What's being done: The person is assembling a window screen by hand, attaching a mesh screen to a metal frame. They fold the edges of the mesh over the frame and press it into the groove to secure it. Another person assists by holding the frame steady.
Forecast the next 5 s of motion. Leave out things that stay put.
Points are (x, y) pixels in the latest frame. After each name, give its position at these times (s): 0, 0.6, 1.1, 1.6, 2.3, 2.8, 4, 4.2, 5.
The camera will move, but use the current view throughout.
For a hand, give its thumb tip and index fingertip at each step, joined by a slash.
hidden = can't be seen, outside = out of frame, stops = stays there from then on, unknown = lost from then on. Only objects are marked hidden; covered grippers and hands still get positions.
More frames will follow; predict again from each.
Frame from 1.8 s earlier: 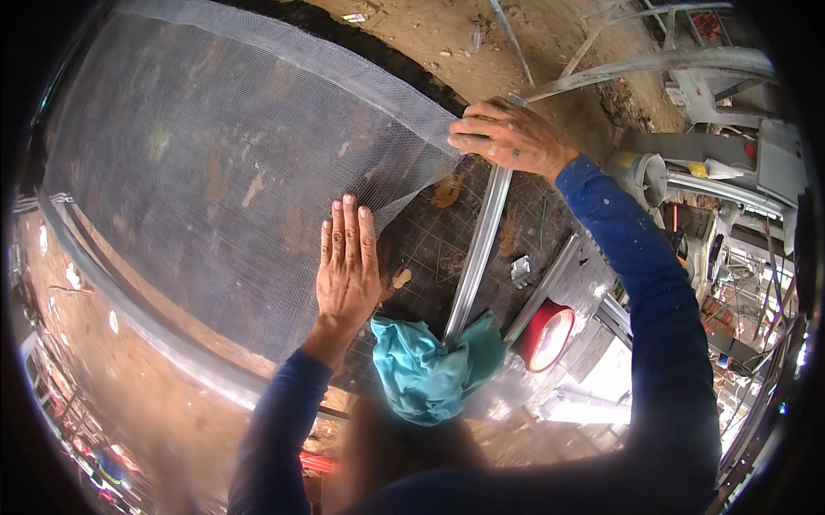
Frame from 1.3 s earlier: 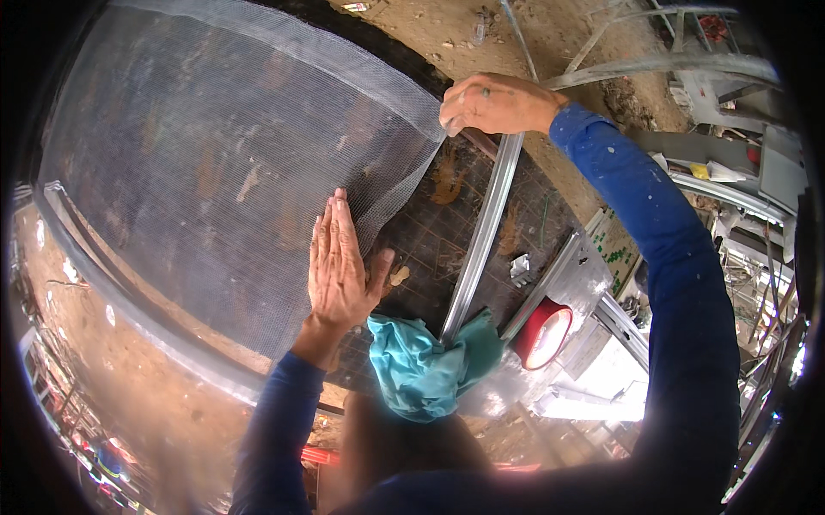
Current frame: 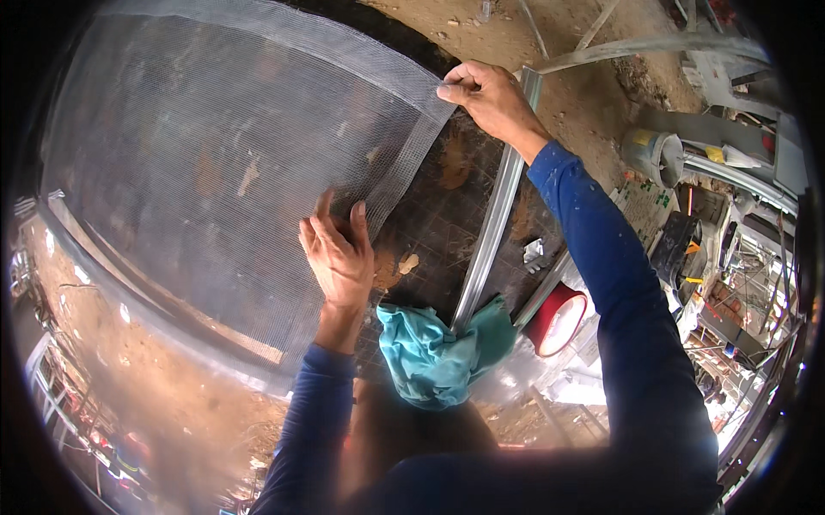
left hand: (360, 205)/(332, 190) (348, 198)/(335, 203) (354, 181)/(334, 181) (437, 111)/(411, 95) (426, 109)/(396, 83) (425, 110)/(384, 83) (428, 112)/(380, 84) (429, 111)/(378, 84) (435, 110)/(379, 84)
right hand: (439, 91)/(449, 85) (436, 81)/(451, 72) (438, 82)/(462, 68) (437, 85)/(466, 69) (437, 88)/(471, 75) (454, 97)/(446, 119) (429, 115)/(420, 132) (420, 120)/(418, 135) (406, 154)/(402, 170)

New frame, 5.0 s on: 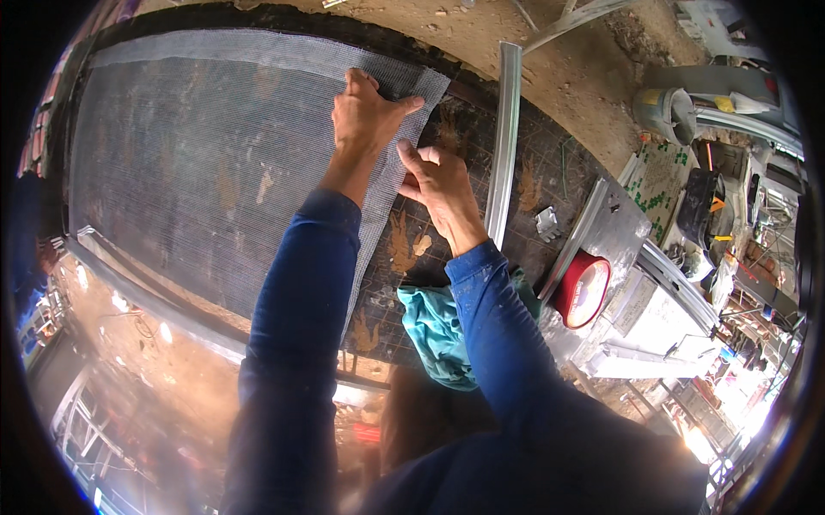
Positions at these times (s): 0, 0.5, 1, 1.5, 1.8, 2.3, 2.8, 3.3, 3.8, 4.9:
gray mesh screen sheet: (232, 174) (230, 175) (231, 176) (233, 175) (234, 177) (235, 177) (237, 183) (220, 207) (196, 202) (238, 230)
left hand: (423, 101)/(368, 87) (422, 103)/(370, 86) (425, 101)/(371, 85) (426, 100)/(371, 85) (426, 100)/(372, 85) (429, 102)/(373, 86) (431, 102)/(374, 86) (444, 111)/(371, 77) (420, 103)/(356, 70) (300, 368)/(274, 369)
right hand: (401, 146)/(402, 162) (395, 150)/(399, 167) (391, 173)/(391, 187) (400, 161)/(397, 178) (395, 162)/(404, 178) (386, 197)/(392, 208) (370, 224)/(380, 234) (396, 258)/(386, 265) (365, 286)/(372, 272) (405, 172)/(416, 162)

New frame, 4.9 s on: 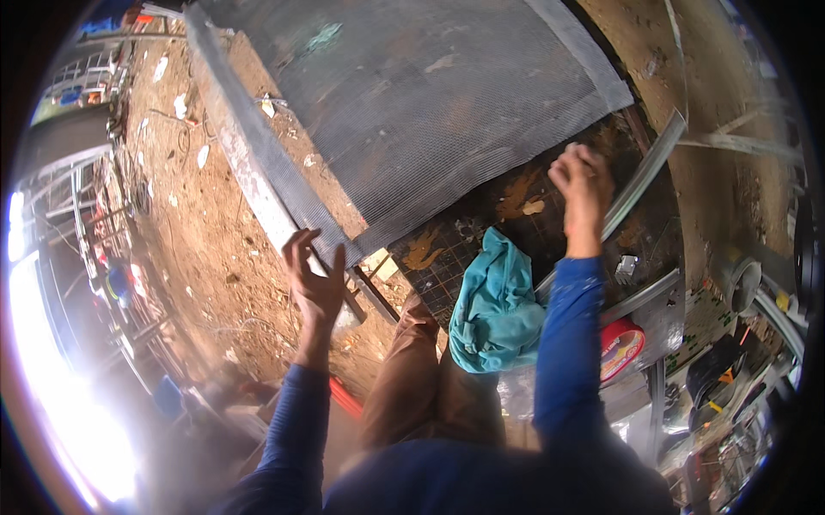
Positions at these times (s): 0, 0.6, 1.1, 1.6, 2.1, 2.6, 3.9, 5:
gray mesh screen sheet: (393, 84) (394, 62) (394, 63) (392, 63) (394, 56) (395, 58) (371, 29) (373, 12)
left hand: (344, 244)/(318, 226) (359, 268)/(338, 241) (372, 262)/(332, 234) (474, 218)/(463, 173) (466, 216)/(452, 172) (450, 214)/(446, 179) (348, 248)/(336, 241) (307, 394)/(307, 396)
right hand: (568, 146)/(573, 148) (596, 103)/(608, 99) (591, 103)/(601, 98) (545, 157)/(530, 122) (528, 177)/(497, 149) (526, 167)/(501, 154) (516, 172)/(503, 148) (350, 408)/(354, 398)

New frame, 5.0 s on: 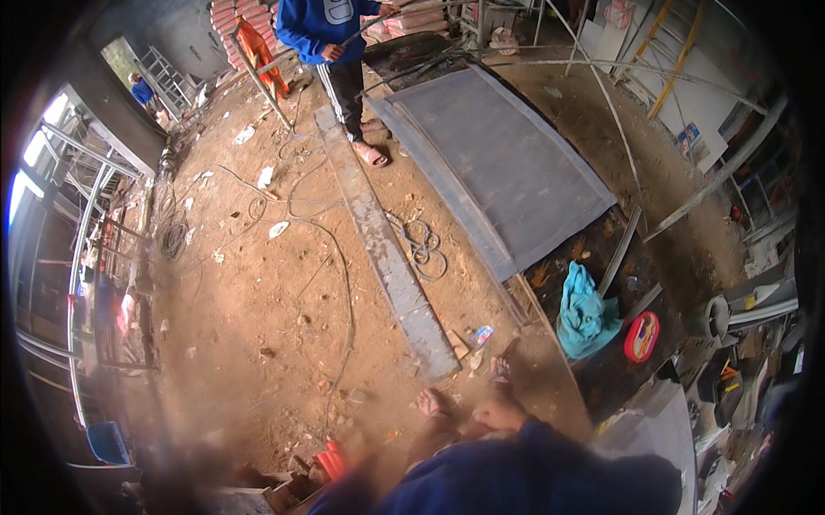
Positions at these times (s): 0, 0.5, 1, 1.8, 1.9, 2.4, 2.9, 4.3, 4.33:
left hand: (378, 450)/(375, 454) (327, 425)/(331, 429) (264, 321)/(266, 327) (272, 150)/(271, 152) (292, 129)/(292, 131) (303, 110)/(304, 112) (368, 103)/(370, 99) (377, 112)/(379, 112) (378, 113)/(379, 114)
right hand: (478, 412)/(477, 408) (483, 406)/(487, 404) (370, 286)/(375, 290) (322, 213)/(321, 217) (331, 200)/(327, 204) (338, 136)/(338, 138) (315, 151)/(316, 157) (264, 198)/(267, 203) (265, 195)/(269, 200)

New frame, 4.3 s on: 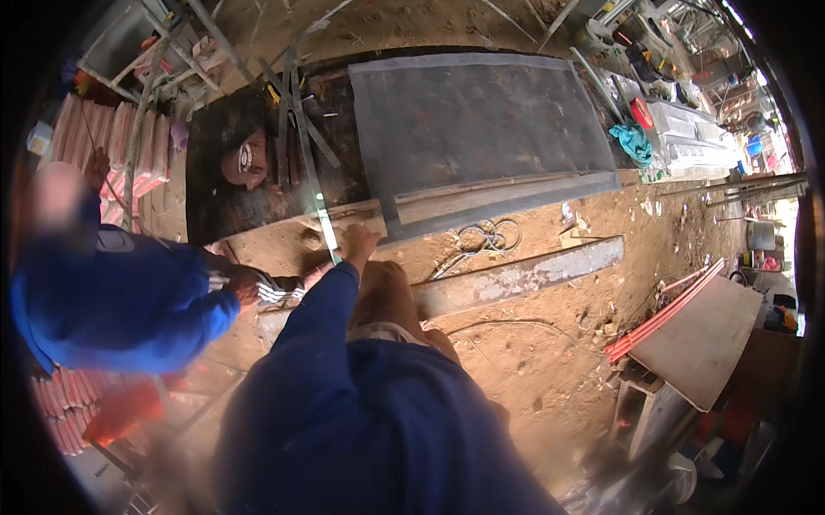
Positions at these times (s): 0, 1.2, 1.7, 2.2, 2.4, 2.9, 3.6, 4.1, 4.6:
gray mesh screen sheet: (483, 135) (483, 135) (483, 135) (483, 135) (483, 135) (442, 146) (421, 152) stops
left hand: (381, 233)/(371, 233) (310, 217)/(313, 219) (277, 240)/(277, 238) (359, 228)/(372, 226) (367, 224)/(381, 223) (373, 225)/(386, 229) (376, 223)/(385, 227) (380, 222)/(389, 226) (383, 225)/(389, 225)
right hand: (485, 404)/(485, 399) (380, 424)/(381, 420) (410, 390)/(411, 387) (376, 284)/(385, 275) (376, 271)/(389, 262) (382, 255)/(391, 240) (386, 264)/(392, 239) (384, 257)/(393, 240) (380, 249)/(392, 243)

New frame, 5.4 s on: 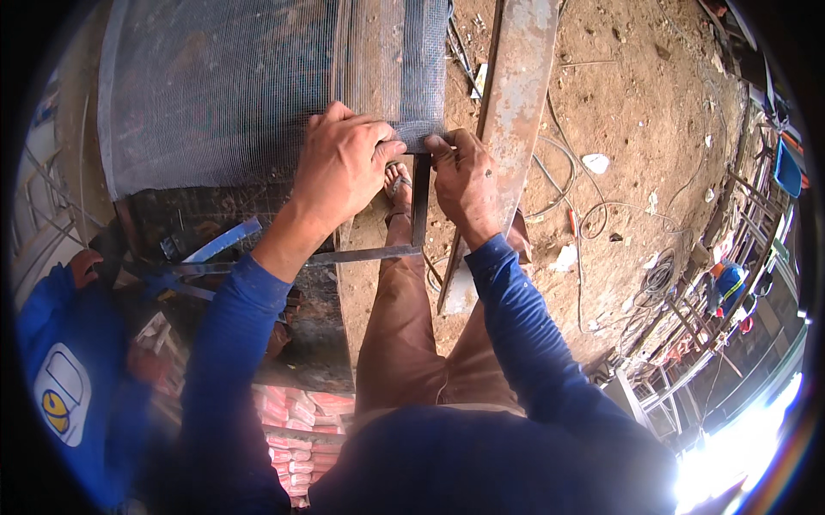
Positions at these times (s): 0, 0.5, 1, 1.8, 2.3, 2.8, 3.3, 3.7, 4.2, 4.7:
gray mesh screen sheet: (271, 54) (275, 53) (272, 54) (272, 56) (251, 57) (243, 57) (252, 53) (258, 55) (263, 50) (267, 52)
left hand: (397, 148)/(382, 143) (395, 143)/(375, 139) (397, 138)/(371, 135) (395, 142)/(372, 125) (328, 179)/(292, 175) (309, 165)/(315, 149) (309, 139)/(302, 136) (309, 143)/(290, 140) (383, 145)/(355, 125) (371, 87)/(348, 89)

